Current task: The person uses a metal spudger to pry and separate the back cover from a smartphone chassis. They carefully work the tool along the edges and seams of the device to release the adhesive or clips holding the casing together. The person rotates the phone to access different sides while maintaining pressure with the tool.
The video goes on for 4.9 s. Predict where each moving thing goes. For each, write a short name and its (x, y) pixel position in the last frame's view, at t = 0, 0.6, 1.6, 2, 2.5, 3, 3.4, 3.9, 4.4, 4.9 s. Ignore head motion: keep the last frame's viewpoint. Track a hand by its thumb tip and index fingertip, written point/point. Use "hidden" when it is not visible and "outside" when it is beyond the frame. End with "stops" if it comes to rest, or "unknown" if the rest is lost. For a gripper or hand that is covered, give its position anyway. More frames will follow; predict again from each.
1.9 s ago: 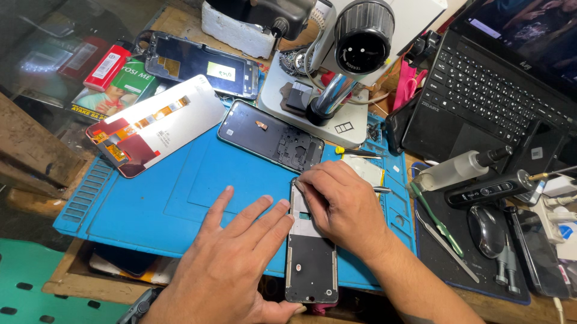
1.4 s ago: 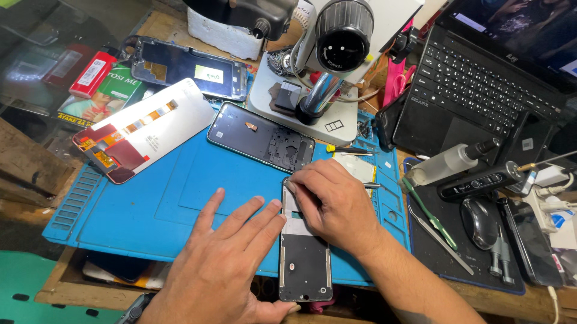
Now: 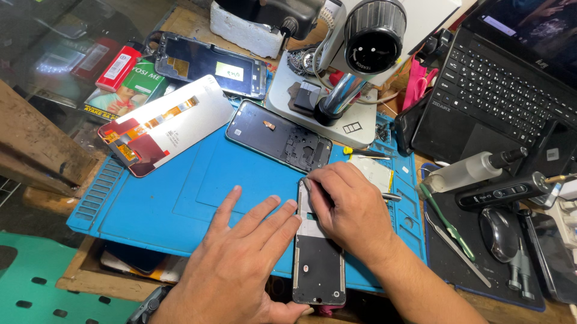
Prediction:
metal spudger: (388, 196) (389, 195) (387, 192) (389, 194) (389, 193) (389, 195) (389, 200) (393, 222) (407, 253) (386, 228)
left hand: (303, 308)/(292, 217) (303, 308)/(293, 217) (303, 308)/(292, 217) (303, 308)/(293, 217) (302, 309)/(293, 216) (302, 310)/(292, 217) (301, 310)/(292, 217) (300, 312)/(287, 207) (309, 314)/(297, 212) (315, 294)/(315, 226)
right hand: (308, 186)/(311, 178) (309, 189)/(311, 179) (309, 193)/(309, 184) (310, 192)/(310, 183) (310, 194)/(310, 183) (310, 197)/(309, 185) (310, 205)/(309, 194) (309, 232)/(308, 217) (329, 266)/(318, 248) (360, 293)/(377, 221)

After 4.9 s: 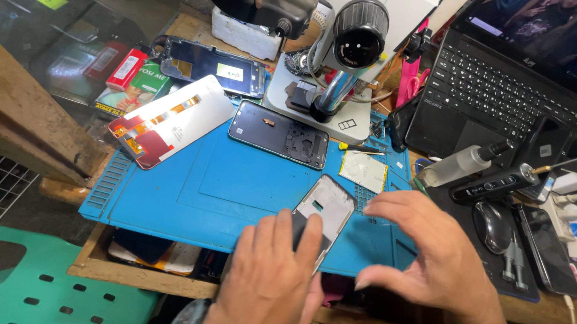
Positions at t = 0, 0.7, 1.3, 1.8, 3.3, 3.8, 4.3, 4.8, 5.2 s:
black and silver phone chassis: (311, 227) (328, 190) (288, 221) (266, 222) stops
metal spudger: (379, 215) (351, 182) (356, 181) (361, 180) (362, 176) (359, 175) (359, 181) (363, 198) (367, 220)
left hand: (312, 283)/(311, 215) (320, 282)/(277, 94) (287, 296)/(296, 148) (266, 296)/(264, 147) (264, 292)/(267, 149) (263, 288)/(268, 148) (264, 291)/(270, 150) stops
right hand: (355, 277)/(370, 208) (323, 201)/(329, 179) (336, 180)/(337, 180) (284, 184)/(287, 174) (283, 178)/(284, 169) (284, 183)/(282, 170) (284, 197)/(281, 186) (284, 219)/(281, 204) (286, 242)/(281, 228)

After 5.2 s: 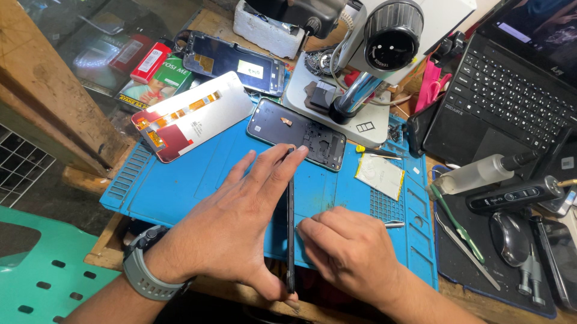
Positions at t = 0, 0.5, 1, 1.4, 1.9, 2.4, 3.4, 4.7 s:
metal spudger: (392, 225) (394, 219) (392, 221) (391, 221) (390, 221) (389, 238) (389, 192) hidden
left hand: (286, 294)/(296, 149) (288, 293)/(296, 150) (288, 293)/(296, 148) (288, 294)/(296, 147) (288, 295)/(296, 149) (288, 293)/(296, 149) (281, 299)/(284, 176) (278, 300)/(292, 176)
right hand: (306, 242)/(303, 228) (310, 228)/(309, 217) (305, 230)/(305, 219) (305, 234)/(305, 222) (304, 237)/(304, 226) (308, 269)/(303, 254) (307, 185)/(313, 178) (334, 240)/(320, 226)

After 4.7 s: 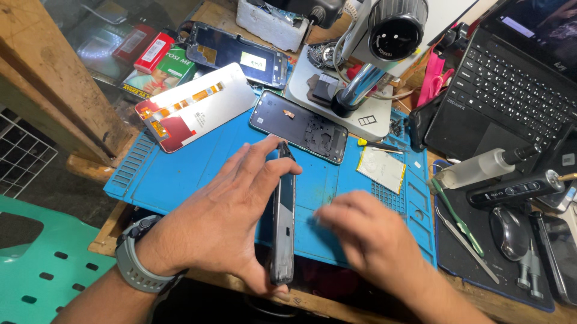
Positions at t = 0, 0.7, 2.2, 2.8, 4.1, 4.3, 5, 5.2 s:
black and silver phone chassis: (284, 214) (293, 218) (295, 220) (296, 220) (294, 220) (294, 221) (289, 189) (284, 181)
metal spudger: hidden (386, 176) (388, 190) (390, 202) (392, 239) (394, 246) (408, 218) (412, 210)
left hand: (277, 289)/(292, 166) (280, 288)/(292, 140) (283, 288)/(296, 141) (282, 286)/(295, 140) (284, 286)/(295, 142) (285, 287)/(295, 143) (303, 259)/(309, 142) (294, 245)/(317, 158)
right hand: (334, 231)/(320, 216) (308, 174)/(307, 163) (307, 202)/(304, 188) (306, 219)/(304, 203) (307, 265)/(301, 245) (308, 273)/(302, 251) (340, 241)/(336, 225) (330, 222)/(326, 206)

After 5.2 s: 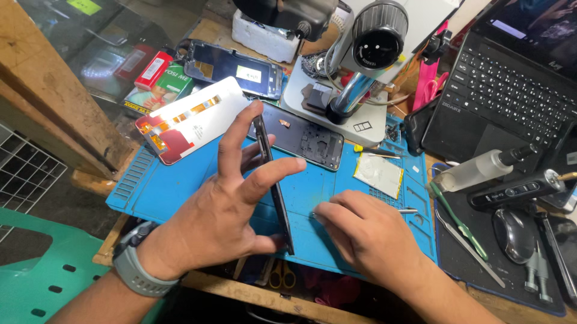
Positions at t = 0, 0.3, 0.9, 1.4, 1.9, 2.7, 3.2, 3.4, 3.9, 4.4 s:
black and silver phone chassis: (274, 184) (275, 173) (278, 157) (273, 154) (273, 156) (278, 157) stops
metal spudger: (405, 211) (387, 187) (375, 190) (374, 192) (372, 195) (374, 186) (375, 188) (376, 190) (379, 196) (377, 197)
left hand: (288, 248)/(303, 161) (290, 211)/(278, 110) (285, 181)/(283, 91) (285, 176)/(278, 86) (283, 178)/(276, 85) (288, 182)/(280, 88) (288, 182)/(280, 87) (287, 189)/(281, 85) (286, 184)/(281, 87) (286, 184)/(282, 89)
right hand: (325, 225)/(319, 209) (308, 211)/(307, 198) (299, 207)/(299, 195) (298, 207)/(296, 195) (294, 203)/(292, 189) (299, 203)/(289, 187) (304, 214)/(292, 202) (309, 205)/(300, 189) (295, 201)/(294, 189) (293, 198)/(292, 187)

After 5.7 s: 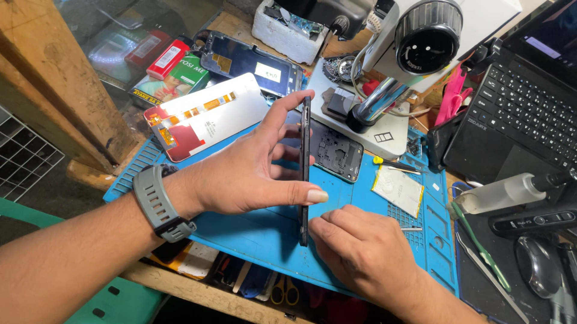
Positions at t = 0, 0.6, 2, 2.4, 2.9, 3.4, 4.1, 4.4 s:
black and silver phone chassis: (305, 171) (303, 157) (300, 155) (301, 156) (302, 157) (304, 161) (300, 176) (301, 174)
metal spudger: (408, 229) (409, 205) (405, 207) (405, 210) (405, 209) (399, 205) (405, 213) (405, 216)
left hand: (313, 201)/(312, 92) (313, 201)/(306, 73) (310, 192)/(301, 72) (312, 193)/(301, 71) (311, 196)/(300, 72) (315, 209)/(307, 73) (310, 233)/(300, 97) (316, 227)/(305, 88)
right hand: (317, 242)/(311, 227) (320, 216)/(322, 203) (316, 217)/(316, 204) (315, 214)/(316, 203) (316, 216)/(317, 203) (316, 217)/(316, 204) (316, 223)/(317, 208) (314, 221)/(317, 207)

